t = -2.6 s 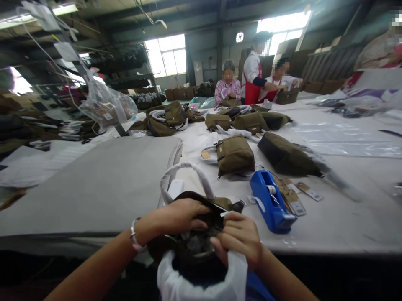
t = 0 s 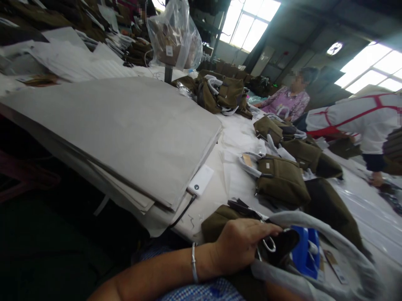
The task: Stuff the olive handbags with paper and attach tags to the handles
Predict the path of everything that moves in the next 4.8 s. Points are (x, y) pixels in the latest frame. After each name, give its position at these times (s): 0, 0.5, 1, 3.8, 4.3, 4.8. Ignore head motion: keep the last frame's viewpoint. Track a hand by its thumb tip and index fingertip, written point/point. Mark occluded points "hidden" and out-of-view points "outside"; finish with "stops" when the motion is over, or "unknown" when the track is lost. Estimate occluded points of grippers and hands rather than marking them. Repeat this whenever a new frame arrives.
olive handbag with white-wrapped handles: (251, 249) (295, 253) (325, 269) (325, 269) (305, 281) hidden
large grey stuffing paper sheet: (126, 134) (126, 134) (136, 130) (234, 98) hidden outside
left hand: (260, 239)/(284, 234) (224, 169)/(227, 160) (186, 162)/(184, 150) (231, 115)/(234, 107) (299, 219)/(269, 225) unknown

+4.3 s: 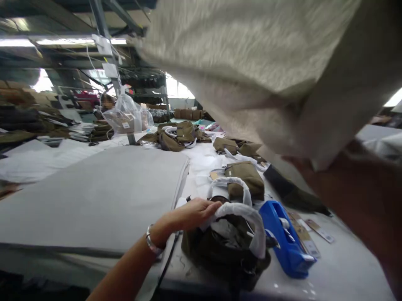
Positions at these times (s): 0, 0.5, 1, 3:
olive handbag with white-wrapped handles: (225, 244) hidden hidden (213, 227)
large grey stuffing paper sheet: (270, 79) (233, 231) (255, 227) (242, 243)
right hand: (285, 159)/(295, 135) (247, 249)/(227, 235) (217, 262)/(210, 248) (226, 271)/(212, 257)

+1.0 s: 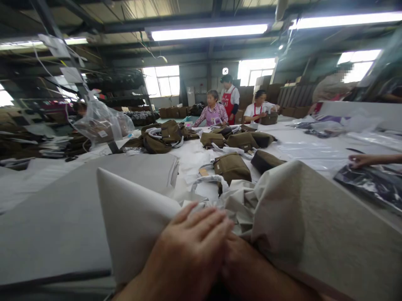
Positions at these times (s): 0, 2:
large grey stuffing paper sheet: (232, 222) (229, 238)
left hand: (215, 251)/(223, 232) (189, 208)/(189, 211)
right hand: (204, 261)/(197, 249) (217, 266)/(203, 255)

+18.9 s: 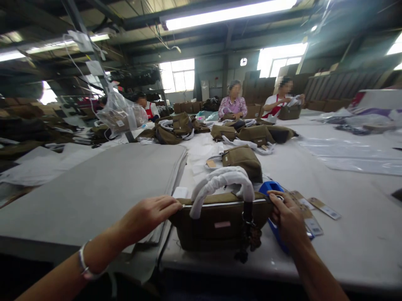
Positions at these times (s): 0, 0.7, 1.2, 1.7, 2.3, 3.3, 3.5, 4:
olive handbag with white-wrapped handles: (220, 222) (217, 227) (216, 231) (214, 235) (216, 235) (211, 241) (210, 238) (211, 234)
left hand: (171, 210)/(182, 209) (196, 208)/(196, 193) (197, 192)/(197, 180) (203, 200)/(201, 214) (212, 199)/(223, 183) (212, 195)/(210, 203) (210, 192)/(206, 198) (208, 191)/(210, 174)
right hand: (269, 193)/(268, 194) (246, 217)/(252, 201) (242, 212)/(240, 199) (243, 211)/(236, 219) (241, 218)/(239, 211) (239, 200)/(234, 187) (236, 205)/(233, 190) (230, 198)/(226, 189)

